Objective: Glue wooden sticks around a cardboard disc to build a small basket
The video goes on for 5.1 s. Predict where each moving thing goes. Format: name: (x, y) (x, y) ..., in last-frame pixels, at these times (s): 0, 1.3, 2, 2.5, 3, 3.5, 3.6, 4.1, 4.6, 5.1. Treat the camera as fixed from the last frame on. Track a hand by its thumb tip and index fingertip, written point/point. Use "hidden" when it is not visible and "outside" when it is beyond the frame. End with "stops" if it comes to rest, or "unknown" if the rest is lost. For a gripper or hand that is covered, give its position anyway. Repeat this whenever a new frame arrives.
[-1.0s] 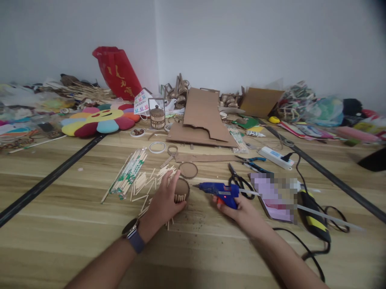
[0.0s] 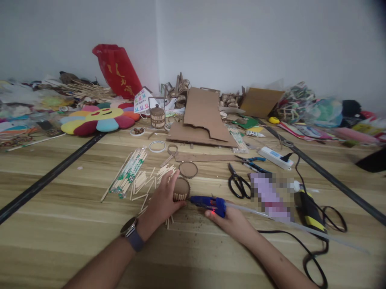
blue hot glue gun: (212, 205) (211, 204) (217, 196) (218, 183) (215, 188) stops
partly built stick and cardboard basket: (181, 190) (181, 190) (183, 191) (181, 189) (176, 188) (178, 190) (180, 190) (191, 209) (191, 214) (192, 221)
short wooden stick: hidden hidden hidden hidden hidden hidden hidden hidden (171, 212) (197, 208)
left hand: (181, 200)/(179, 171) (181, 199)/(180, 171) (183, 201)/(182, 171) (182, 196)/(178, 171) (187, 209)/(179, 169) (187, 212)/(177, 170) (182, 212)/(174, 168) (164, 180)/(163, 189) (163, 196)/(164, 203) (190, 207)/(192, 211)
right hand: (204, 209)/(201, 206) (204, 208)/(202, 205) (208, 201)/(206, 200) (218, 192)/(218, 187) (221, 196)/(219, 185) (183, 193)/(179, 189) (188, 197)/(187, 194) (204, 225)/(196, 221) unknown

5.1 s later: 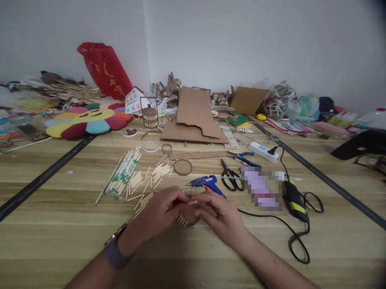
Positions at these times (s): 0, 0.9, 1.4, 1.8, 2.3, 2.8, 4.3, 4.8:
blue hot glue gun: (209, 183) (209, 183) (209, 183) (209, 183) (209, 183) (209, 183) (223, 193) (213, 210)
partly built stick and cardboard basket: (188, 215) (186, 210) (187, 210) (187, 210) (187, 210) (187, 209) (182, 190) (182, 190)
short wooden stick: (192, 202) (188, 223) (188, 223) (187, 223) (187, 223) (187, 222) hidden hidden
left hand: (185, 202)/(188, 205) (184, 232)/(192, 186) (181, 230)/(193, 188) (180, 227)/(193, 190) (180, 226)/(193, 191) (183, 227)/(194, 188) (181, 206)/(181, 172) (180, 207)/(180, 171)
right hand: (195, 206)/(190, 202) (191, 223)/(189, 228) (191, 223)/(187, 228) (190, 224)/(186, 226) (189, 222)/(188, 227) (188, 223)/(187, 226) (212, 197)/(212, 199) (202, 214)/(207, 219)

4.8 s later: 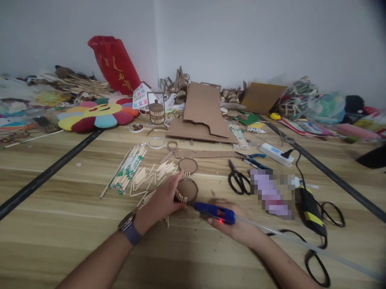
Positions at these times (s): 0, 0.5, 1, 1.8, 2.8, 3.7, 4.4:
blue hot glue gun: (218, 214) (216, 215) (216, 215) (215, 214) (219, 182) stops
left hand: (183, 206)/(185, 170) (184, 207)/(184, 171) (184, 206)/(184, 171) (184, 205)/(185, 172) (179, 190)/(176, 169) (158, 170)/(160, 174) (179, 189)/(187, 186)
right hand: (206, 216)/(211, 222) (205, 219)/(207, 222) (204, 219)/(207, 222) (204, 219)/(207, 222) (218, 193)/(221, 190) (224, 191)/(220, 186) (198, 193)/(198, 194)

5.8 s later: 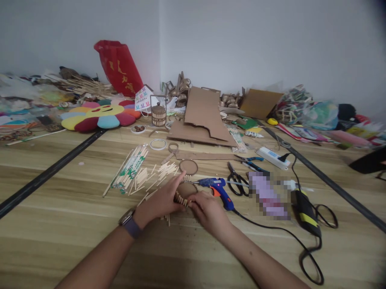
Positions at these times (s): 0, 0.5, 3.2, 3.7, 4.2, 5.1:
blue hot glue gun: (217, 186) (217, 186) (217, 186) (217, 186) (217, 186) (225, 189)
partly built stick and cardboard basket: (186, 193) (186, 193) (183, 202) (185, 197) (186, 194) (183, 189)
left hand: (183, 209)/(185, 172) (182, 209)/(187, 173) (172, 215)/(179, 178) (176, 211)/(183, 177) (182, 211)/(186, 174) (180, 202)/(182, 169)

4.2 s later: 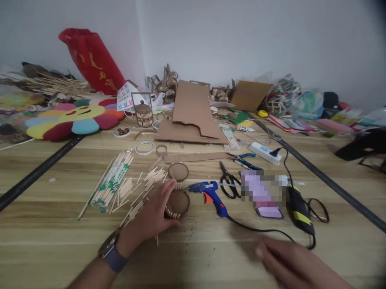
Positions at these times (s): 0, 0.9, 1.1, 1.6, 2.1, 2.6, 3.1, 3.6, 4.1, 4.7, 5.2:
blue hot glue gun: (210, 190) (218, 195) (213, 202) (209, 213) (205, 216) (204, 215) (204, 215) (204, 215) (204, 215) (212, 185) (210, 182)
partly built stick and cardboard basket: (177, 201) (174, 196) (173, 196) stops
left hand: (174, 221)/(175, 180) (171, 211)/(171, 175) (171, 211)/(170, 175) (172, 208)/(168, 174) (172, 208)/(168, 175) (173, 209)/(169, 175) (173, 209)/(168, 174) (172, 208)/(169, 174) (173, 208)/(169, 174) (171, 201)/(162, 174) (135, 195)/(136, 202)
right hand: (252, 241)/(247, 240) (208, 205)/(211, 202) (202, 208)/(205, 205) (199, 220)/(204, 223) (195, 223)/(200, 223) (196, 221)/(198, 222) (195, 222)/(200, 222) (195, 221)/(200, 222) (194, 221)/(202, 223) (209, 194)/(209, 190) (208, 188)/(210, 186)

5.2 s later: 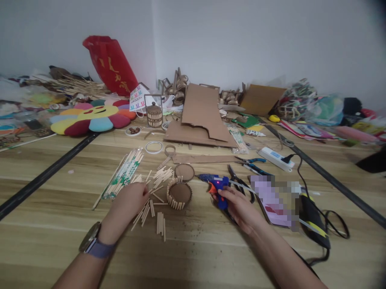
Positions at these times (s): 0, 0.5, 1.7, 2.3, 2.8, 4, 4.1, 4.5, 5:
blue hot glue gun: (218, 184) (213, 186) (213, 186) (213, 186) (213, 186) (213, 187) (213, 187) (231, 173) (222, 204)
short wooden stick: (156, 189) (157, 189) (187, 203) (186, 203) (186, 204) hidden hidden hidden hidden
left hand: (144, 192)/(144, 199) (146, 190)/(144, 198) (178, 210)/(175, 176) (176, 208)/(176, 174) (177, 208)/(176, 175) (176, 214)/(176, 174) (177, 212)/(176, 174) (178, 209)/(176, 176) (177, 208)/(178, 177)
right hand: (216, 190)/(217, 188) (216, 199)/(215, 191) (191, 204)/(187, 206) (189, 204)/(185, 205) (189, 204)/(184, 207) (216, 198)/(219, 199) (217, 199)/(217, 200) (232, 190)/(237, 184) (211, 211)/(213, 215)

